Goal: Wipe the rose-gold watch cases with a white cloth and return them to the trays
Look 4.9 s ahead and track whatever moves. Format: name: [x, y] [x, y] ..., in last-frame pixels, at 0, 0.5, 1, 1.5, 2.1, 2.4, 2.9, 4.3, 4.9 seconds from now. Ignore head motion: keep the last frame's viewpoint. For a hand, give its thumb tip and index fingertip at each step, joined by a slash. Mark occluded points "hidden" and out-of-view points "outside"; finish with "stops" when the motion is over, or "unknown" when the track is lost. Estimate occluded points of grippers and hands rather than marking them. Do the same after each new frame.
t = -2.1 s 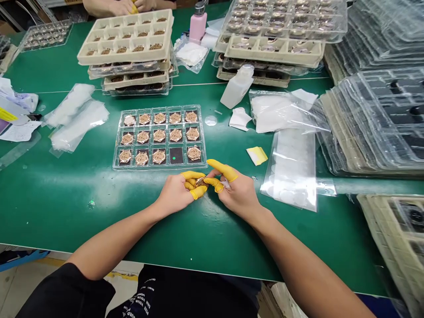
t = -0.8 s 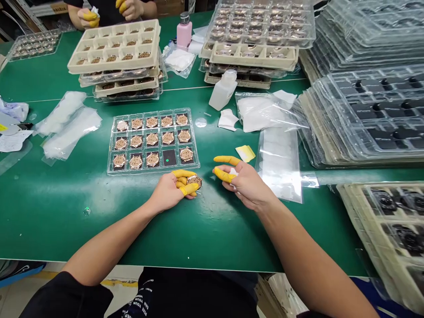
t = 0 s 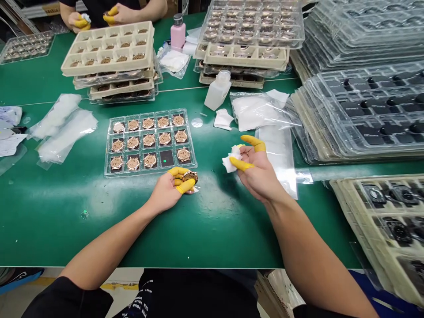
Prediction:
white cloth: [232, 160] [215, 163] [197, 169] [193, 167] [184, 174] [187, 172] [190, 173] [190, 171] [194, 169]
rose-gold watch case: [190, 178] [187, 177] [182, 173] [182, 174] [179, 178] [181, 175] [183, 174] [182, 170] [182, 177]
left hand: [198, 183]/[190, 176] [194, 182]/[193, 175] [186, 179]/[186, 173] [186, 179]/[186, 171] [185, 179]/[188, 173] [186, 179]/[187, 172] [185, 178]/[187, 172] [181, 175]/[178, 169] [185, 179]/[187, 174]
right hand: [228, 161]/[239, 138] [214, 162]/[219, 159] [201, 167]/[204, 161] [197, 163]/[194, 157] [194, 178]/[182, 173] [190, 172]/[184, 171] [192, 173]/[188, 170] [200, 170]/[191, 173] [193, 174]/[186, 170]

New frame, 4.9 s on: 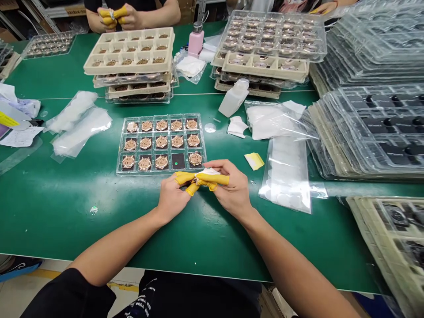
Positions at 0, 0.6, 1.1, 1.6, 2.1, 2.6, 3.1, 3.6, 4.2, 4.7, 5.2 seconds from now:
white cloth: [208, 173] [197, 177] [197, 183] [194, 178] [196, 175] [203, 172] [194, 180] [233, 163] [235, 167] [233, 170] [242, 159]
rose-gold watch case: [193, 180] [192, 180] [188, 184] [190, 180] [190, 178] [190, 174] [189, 182] [190, 173] [177, 149] [178, 160] [178, 160]
rose-gold watch case: [162, 162] [162, 162] [162, 162] [162, 162] [162, 162] [162, 162] [162, 162] [162, 162] [162, 162] [161, 161] [200, 184]
left hand: [197, 183]/[200, 177] [194, 184]/[201, 182] [190, 186]/[199, 180] [194, 184]/[198, 177] [197, 181]/[196, 174] [197, 179]/[193, 173] [196, 183]/[198, 181] [198, 174]/[190, 164] [181, 161]/[186, 151] [160, 160]/[161, 156] [202, 184]/[201, 178]
right hand: [206, 178]/[199, 174] [212, 182]/[199, 186] [210, 184]/[193, 182] [208, 181]/[193, 178] [205, 177]/[197, 177] [216, 176]/[205, 175] [208, 180]/[195, 179] [232, 159]/[227, 160] [230, 165]/[230, 159] [230, 175]/[233, 168] [236, 157]/[240, 147]

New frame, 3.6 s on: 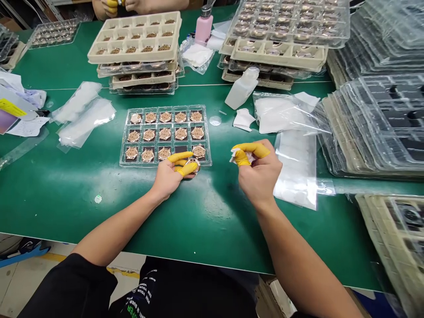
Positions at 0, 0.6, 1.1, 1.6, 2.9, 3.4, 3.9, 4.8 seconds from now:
white cloth: [237, 155] [239, 160] [236, 163] [247, 152] [240, 130] [207, 169] stops
rose-gold watch case: [192, 165] [181, 141] [181, 153] stops
rose-gold watch case: [164, 154] [164, 154] [163, 153] [202, 176] [196, 169] stops
left hand: [200, 167]/[193, 156] [184, 153]/[189, 144] [162, 153]/[164, 149] [204, 176]/[204, 171] [203, 176]/[205, 169] [201, 175]/[204, 169] [201, 176]/[206, 169] [203, 173]/[199, 169]
right hand: [236, 152]/[231, 153] [234, 158]/[234, 152] [233, 168]/[237, 161] [240, 150]/[245, 140] [237, 126]/[244, 119] [218, 171]/[205, 169] [219, 174]/[207, 172] [210, 168]/[210, 168]

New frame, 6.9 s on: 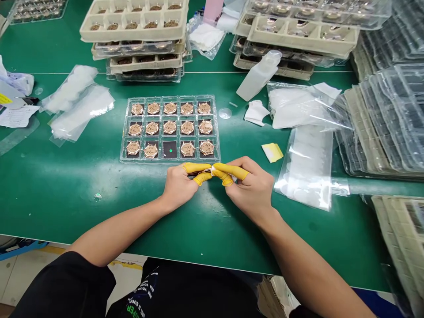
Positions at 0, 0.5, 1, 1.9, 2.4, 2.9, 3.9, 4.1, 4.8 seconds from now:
white cloth: [213, 170] [218, 168] [216, 168] [213, 167] [224, 165] [214, 169] [242, 160] [242, 160] [217, 160]
rose-gold watch case: [205, 171] [207, 166] [208, 168] [208, 168] [201, 161] [203, 164] [168, 148] stops
left hand: [207, 176]/[212, 166] [207, 173]/[209, 166] [207, 174]/[210, 167] [208, 173]/[210, 167] [212, 165]/[202, 162] [215, 174]/[207, 168] [167, 147]/[172, 145] [184, 145]/[181, 131] [199, 151]/[189, 145]
right hand: [228, 172]/[215, 167] [221, 168]/[216, 166] [237, 173]/[226, 173] [228, 171]/[215, 166] [220, 162]/[220, 158] [216, 166]/[213, 162] [246, 153]/[239, 145] [237, 159]/[236, 145] [226, 168]/[235, 150]

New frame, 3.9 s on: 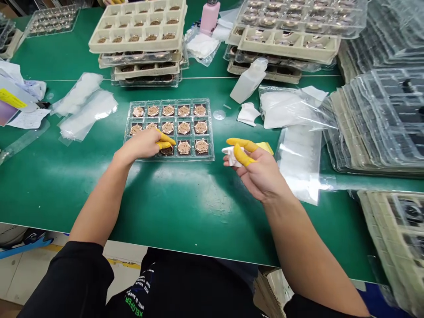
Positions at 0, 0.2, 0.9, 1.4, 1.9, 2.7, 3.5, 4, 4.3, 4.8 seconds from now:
white cloth: [231, 156] [231, 156] [209, 156] [219, 165] [211, 163] [219, 171] [252, 62] [254, 65] [245, 106] [205, 164]
rose-gold watch case: [150, 148] [150, 148] [150, 148] [150, 148] [150, 148] [148, 149] [193, 161] [199, 165] [199, 168] [194, 173]
left hand: [166, 146]/[170, 145] [180, 143]/[178, 131] [191, 148]/[184, 143] [204, 161]/[198, 148] [204, 169]/[209, 168] [151, 145]/[146, 145] [205, 169]/[205, 161] [207, 171]/[206, 166] [208, 173]/[209, 168] [204, 176]/[208, 172]
right hand: [233, 149]/[229, 143] [225, 154]/[227, 143] [216, 163]/[225, 148] [217, 167]/[218, 156] [210, 177]/[213, 152] [216, 164]/[216, 169] [273, 53]/[267, 82] [263, 71]/[258, 72] [252, 102]/[248, 101] [211, 175]/[201, 170]

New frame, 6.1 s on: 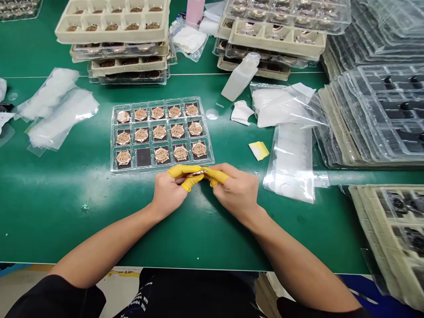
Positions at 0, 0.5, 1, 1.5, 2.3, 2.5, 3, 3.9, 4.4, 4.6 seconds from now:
white cloth: [205, 173] [201, 172] [199, 173] [219, 168] [212, 171] [211, 170] [200, 177] [227, 167] [226, 167] [223, 169]
rose-gold watch case: [197, 173] [195, 176] [194, 180] [192, 167] [195, 171] [195, 172] [195, 179] [140, 154] [141, 158] [141, 158]
left hand: [200, 177]/[200, 171] [201, 179]/[201, 174] [196, 181]/[204, 177] [200, 173]/[195, 165] [204, 175]/[198, 175] [205, 174]/[199, 176] [204, 188]/[201, 184] [146, 152]/[145, 146] [130, 152]/[120, 151] [127, 154]/[118, 151]
right hand: [219, 174]/[206, 173] [206, 177]/[201, 170] [214, 177]/[201, 176] [219, 166]/[218, 164] [215, 168]/[216, 161] [212, 167]/[214, 160] [204, 181]/[200, 177] [233, 164]/[230, 159] [231, 164]/[227, 155] [229, 165]/[225, 157]

